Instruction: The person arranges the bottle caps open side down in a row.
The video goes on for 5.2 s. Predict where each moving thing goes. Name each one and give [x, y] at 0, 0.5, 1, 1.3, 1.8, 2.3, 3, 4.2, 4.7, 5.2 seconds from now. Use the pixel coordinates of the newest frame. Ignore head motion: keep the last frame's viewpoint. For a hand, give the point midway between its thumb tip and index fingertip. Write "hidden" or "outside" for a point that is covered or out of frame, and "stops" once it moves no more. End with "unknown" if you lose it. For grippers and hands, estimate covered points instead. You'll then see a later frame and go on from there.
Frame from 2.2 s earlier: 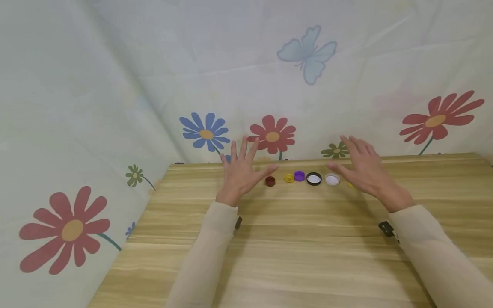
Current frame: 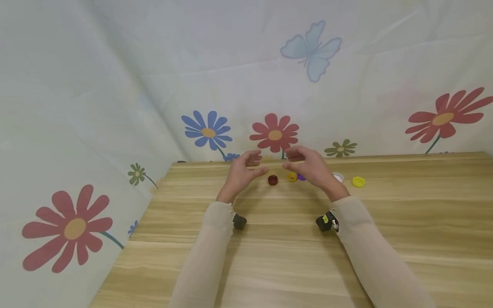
left hand: [259, 160] [261, 165] [262, 170] [264, 174] [265, 177] stops
right hand: [279, 159] [273, 165] [271, 170] [270, 174] [269, 177] stops

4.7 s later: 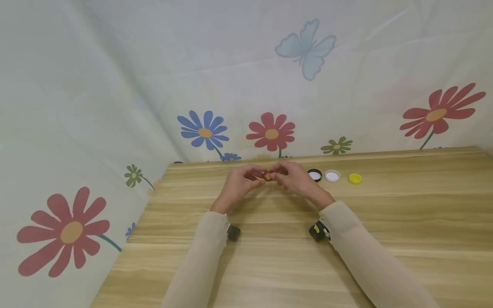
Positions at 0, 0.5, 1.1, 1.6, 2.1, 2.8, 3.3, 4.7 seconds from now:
dark red bottle cap: [267, 176] [266, 178] [266, 181] [266, 186] [265, 187] [265, 190] stops
left hand: [261, 175] [261, 178] [261, 183] [262, 187] [261, 188] [260, 190] [261, 190] [278, 168]
right hand: [265, 174] [264, 177] [265, 182] [264, 187] [263, 189] [264, 190] [264, 191] [283, 172]

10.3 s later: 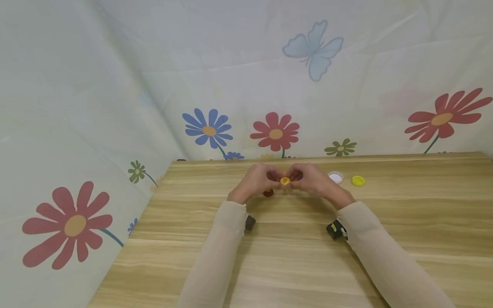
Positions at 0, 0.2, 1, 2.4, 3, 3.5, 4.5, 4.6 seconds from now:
small amber-yellow bottle cap: [285, 181] [284, 184] [283, 189] stops
left hand: [279, 183] [278, 185] [277, 190] [277, 190] [286, 173] [294, 171] stops
right hand: [282, 181] [282, 184] [281, 188] [281, 189] [292, 174] [302, 170] [298, 171] [298, 170]

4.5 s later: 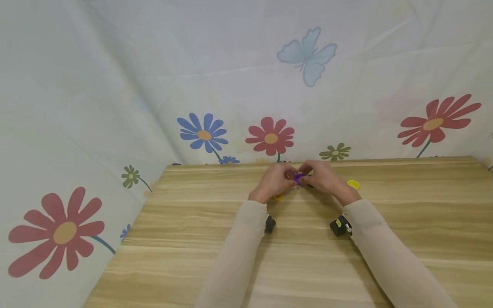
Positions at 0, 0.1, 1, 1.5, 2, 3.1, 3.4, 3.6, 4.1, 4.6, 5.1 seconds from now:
purple bottle cap: [298, 178] [297, 178] [295, 175] [296, 173] [296, 175] [295, 181] [294, 186] [295, 189] [294, 192] stops
left hand: [290, 176] [289, 176] [289, 176] [288, 173] [290, 176] [289, 182] [288, 187] [288, 190] [287, 193] [287, 194] [289, 185]
right hand: [294, 175] [293, 174] [292, 176] [293, 173] [293, 174] [292, 182] [291, 188] [290, 190] [291, 193] [290, 194] [292, 186]

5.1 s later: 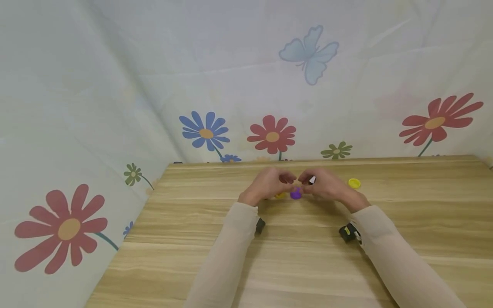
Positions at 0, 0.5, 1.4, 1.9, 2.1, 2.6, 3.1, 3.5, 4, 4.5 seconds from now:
left hand: [290, 183] [300, 175] [304, 176] [303, 179] [303, 181] [299, 176] [300, 174] [301, 173] stops
right hand: [294, 185] [306, 174] [312, 177] [310, 179] [310, 180] [306, 174] [307, 174] [311, 173] stops

